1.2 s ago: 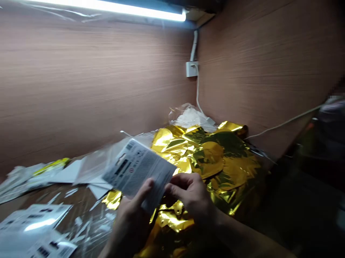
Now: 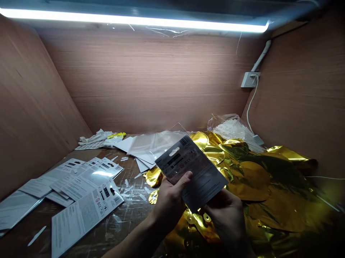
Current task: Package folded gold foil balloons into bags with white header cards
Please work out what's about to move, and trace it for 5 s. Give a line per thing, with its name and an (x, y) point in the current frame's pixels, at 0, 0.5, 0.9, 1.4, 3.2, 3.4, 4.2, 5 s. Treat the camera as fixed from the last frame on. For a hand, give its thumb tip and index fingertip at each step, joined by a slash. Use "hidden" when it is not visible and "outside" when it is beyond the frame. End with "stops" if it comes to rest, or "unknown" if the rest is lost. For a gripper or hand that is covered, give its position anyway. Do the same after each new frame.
bagged white printed header card: (191, 173) (188, 169) (188, 165) (190, 166) (192, 165) (192, 165) (191, 166) (198, 173)
thin white straw: (327, 203) (327, 203) (327, 203) (327, 203) outside (296, 190) (237, 187) (236, 192)
left hand: (191, 172)/(192, 164) (188, 168)/(189, 163) (191, 171)/(191, 160) (193, 171)/(194, 167) (200, 170)/(195, 169) unknown
right hand: (194, 203)/(199, 194) (199, 196)/(199, 189) (202, 192)/(202, 189) (204, 192)/(203, 183) outside (340, 208)/(328, 202) (261, 197)/(254, 190) (244, 196)/(242, 186)

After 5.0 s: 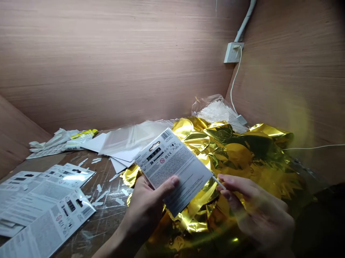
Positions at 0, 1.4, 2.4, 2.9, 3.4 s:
bagged white printed header card: (174, 171) (164, 160) (160, 160) (147, 151) (130, 143)
left hand: (176, 179)/(173, 172) (177, 181)/(179, 173) (174, 177)/(177, 174) (156, 160)/(161, 160) (137, 149)/(145, 146)
right hand: (224, 189)/(221, 181) (194, 199)/(184, 197) (190, 206)/(178, 191) unknown

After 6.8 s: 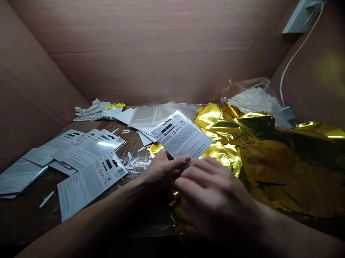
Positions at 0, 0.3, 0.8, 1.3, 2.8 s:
bagged white printed header card: hidden (180, 139) (178, 138) (179, 141) (194, 157)
right hand: (173, 199)/(168, 204) (198, 176)/(188, 177) (195, 171)/(192, 177) (194, 173)/(190, 178) (223, 166)/(220, 165)

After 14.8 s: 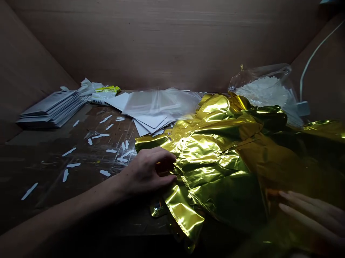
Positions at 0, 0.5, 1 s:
gold foil balloon: (221, 179) (228, 179) (238, 132)
left hand: (173, 175)/(176, 163) (175, 169)/(180, 170) (185, 230)/(197, 157)

